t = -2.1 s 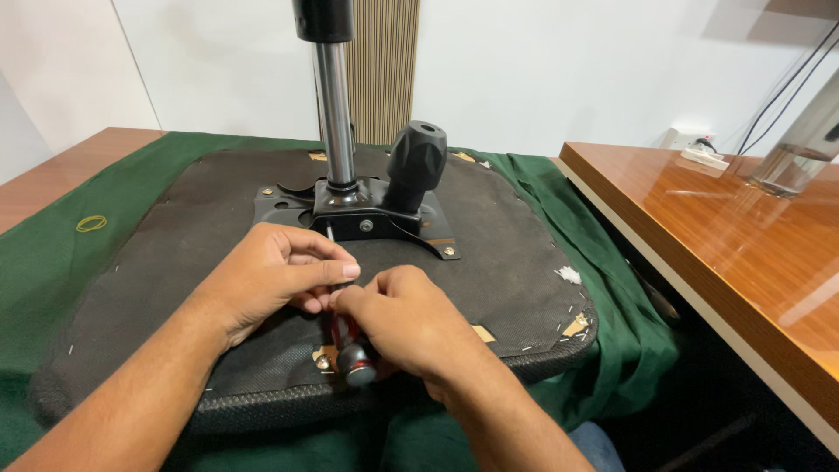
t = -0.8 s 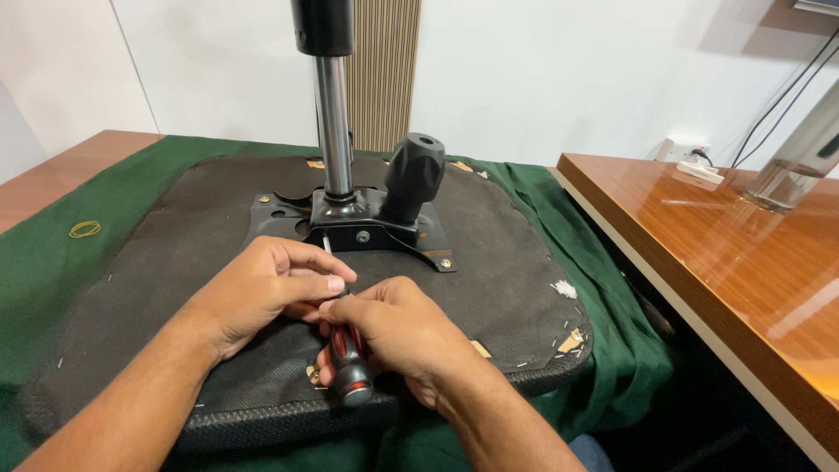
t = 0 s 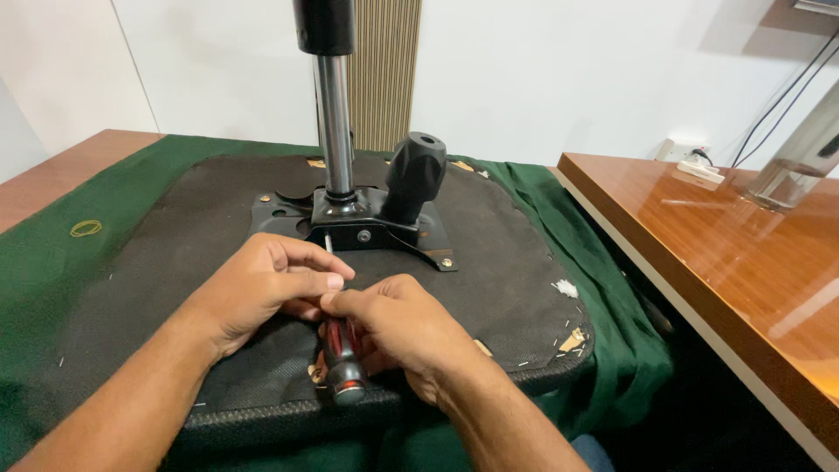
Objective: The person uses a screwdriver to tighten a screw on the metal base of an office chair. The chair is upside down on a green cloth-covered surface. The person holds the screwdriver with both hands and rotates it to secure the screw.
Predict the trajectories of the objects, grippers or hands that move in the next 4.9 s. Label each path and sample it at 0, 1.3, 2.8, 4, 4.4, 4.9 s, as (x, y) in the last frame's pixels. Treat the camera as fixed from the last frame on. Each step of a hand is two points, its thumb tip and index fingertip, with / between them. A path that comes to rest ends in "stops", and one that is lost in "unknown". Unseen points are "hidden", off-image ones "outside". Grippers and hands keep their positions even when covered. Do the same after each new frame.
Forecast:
red and black screwdriver: (340, 336) (344, 337) (322, 323) stops
right hand: (329, 297)/(327, 330) (331, 294)/(319, 326) (293, 349)/(338, 362) (314, 343)/(321, 357) (285, 357)/(346, 359) (307, 338)/(320, 348)

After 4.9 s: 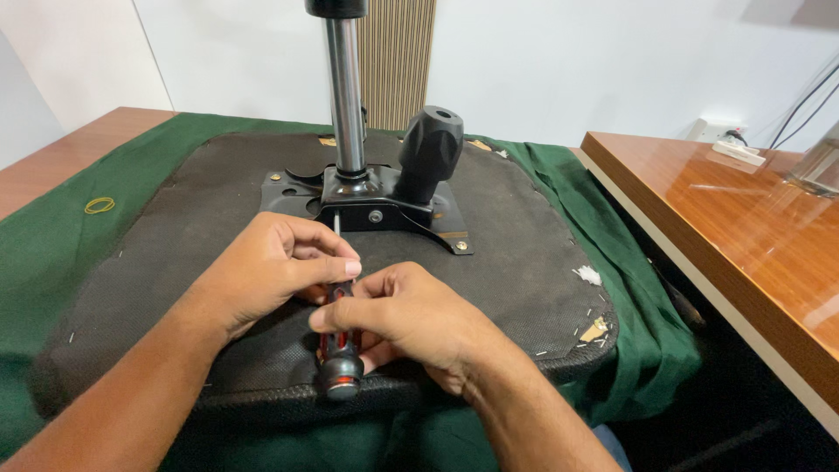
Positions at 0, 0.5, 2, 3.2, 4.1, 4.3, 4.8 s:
red and black screwdriver: (340, 304) (341, 302) (345, 295) (355, 313) (391, 307) (392, 305) (381, 321)
left hand: (350, 267)/(355, 264) (354, 269)/(361, 270) (359, 261)/(355, 253) (360, 269)/(364, 267) (387, 274)/(402, 272) (388, 272)/(403, 269) (390, 269)/(392, 269)
right hand: (319, 317)/(333, 328) (323, 329)/(333, 328) (312, 313)/(332, 333) (360, 308)/(359, 338) (377, 329)/(392, 338) (380, 324)/(391, 335) (336, 406)/(398, 328)

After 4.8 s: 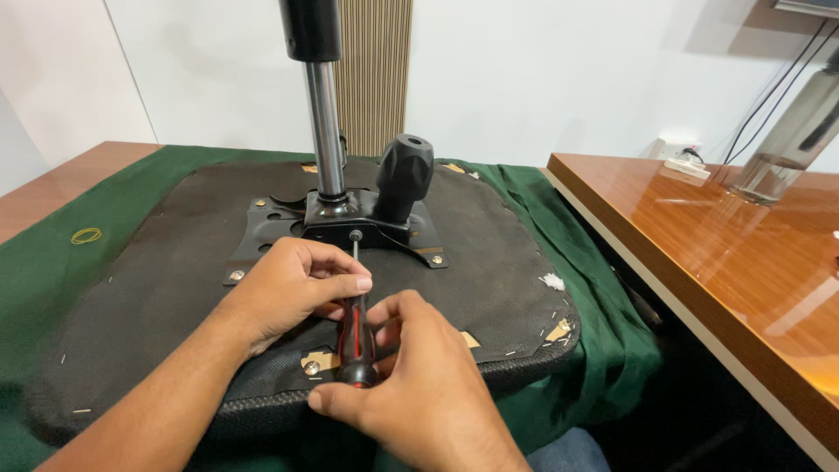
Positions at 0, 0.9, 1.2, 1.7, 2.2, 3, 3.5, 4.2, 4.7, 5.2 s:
red and black screwdriver: (357, 328) (355, 335) (362, 324) (365, 329) (365, 336) (374, 339) (367, 340) (372, 309) (371, 320) (370, 333)
left hand: (364, 281)/(368, 282) (375, 285)/(370, 289) (368, 280)/(379, 281) (378, 283)/(375, 288) (358, 301)/(361, 286) (364, 311)/(369, 290) (370, 304)/(376, 289) (369, 273)/(377, 271) (370, 278)/(383, 277) (379, 290)/(374, 290)
right hand: (313, 402)/(371, 333) (331, 397)/(369, 335) (374, 334)/(372, 332) (338, 375)/(376, 324) (330, 379)/(367, 340) (354, 384)/(383, 334) (340, 390)/(376, 344) (369, 330)/(356, 344) (351, 341)/(352, 340) (343, 384)/(367, 343)

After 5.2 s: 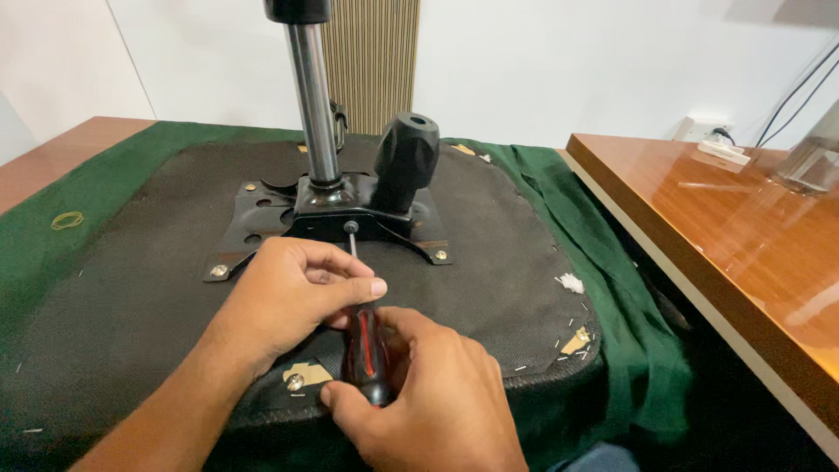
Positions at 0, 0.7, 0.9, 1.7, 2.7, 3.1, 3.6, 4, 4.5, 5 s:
red and black screwdriver: (364, 336) (362, 333) (367, 325) (366, 323) (376, 321) (373, 333) (368, 329) (363, 330) (372, 322) (376, 319)
left hand: (376, 288)/(371, 287) (380, 282)/(376, 279) (374, 278)/(375, 281) (369, 270)/(380, 272) (364, 276)/(379, 270) (377, 285)/(376, 282) (374, 288)/(382, 274) (376, 274)/(376, 285) (365, 276)/(376, 271) (360, 270)/(378, 266)
right hand: (332, 395)/(361, 346) (323, 403)/(365, 309) (336, 380)/(375, 296) (341, 364)/(365, 323) (386, 327)/(357, 337) (346, 393)/(374, 362) (364, 339)/(354, 319) (332, 398)/(378, 320) (364, 348)/(367, 325) (349, 346)/(370, 310)

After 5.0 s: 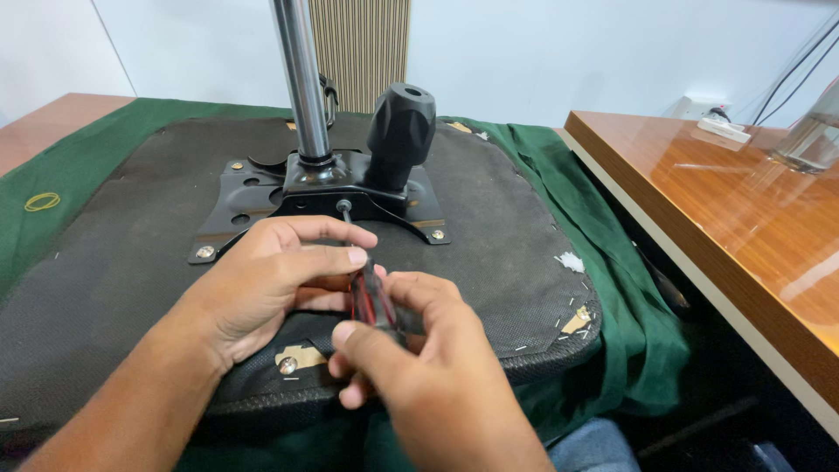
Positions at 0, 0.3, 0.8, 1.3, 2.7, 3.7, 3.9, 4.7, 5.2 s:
red and black screwdriver: (370, 300) (365, 295) (355, 304) (359, 306) (362, 313) (358, 319) (358, 313) (366, 308) (364, 307)
left hand: (352, 249)/(371, 246) (349, 247)/(366, 243) (351, 252)/(364, 236) (356, 257)/(363, 249) (358, 259)/(371, 254) (370, 271)/(371, 270) (352, 258)/(368, 256) (351, 257)/(369, 252) (359, 253)/(369, 255)
right hand: (341, 328)/(363, 291) (350, 321)/(335, 315) (348, 336)/(341, 350) (324, 356)/(351, 317) (344, 371)/(365, 310) (333, 396)/(353, 338) (356, 342)/(332, 332) (375, 330)/(352, 327) (359, 336)/(358, 301)

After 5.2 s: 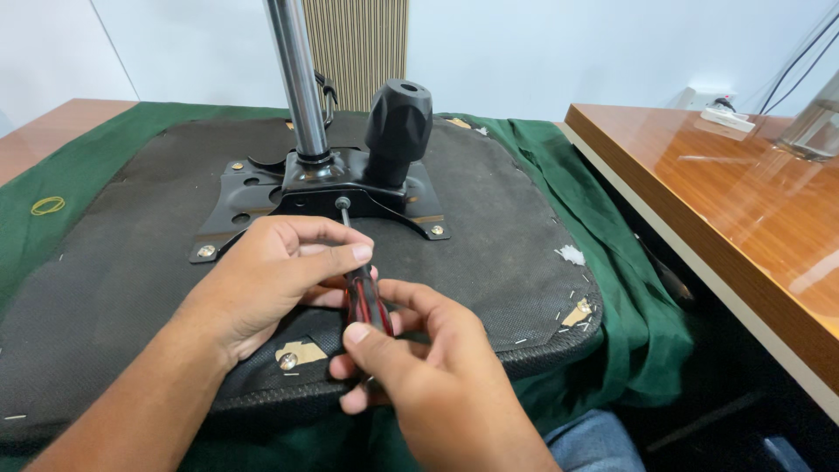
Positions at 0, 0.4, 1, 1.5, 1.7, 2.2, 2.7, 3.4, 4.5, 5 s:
right hand: (357, 330)/(357, 295) (366, 317)/(347, 304) (331, 364)/(349, 303) (333, 363)/(360, 297) (359, 334)/(363, 289) (321, 373)/(346, 309) (336, 357)/(348, 298) (363, 328)/(345, 305) (340, 338)/(336, 322) (389, 322)/(353, 310)

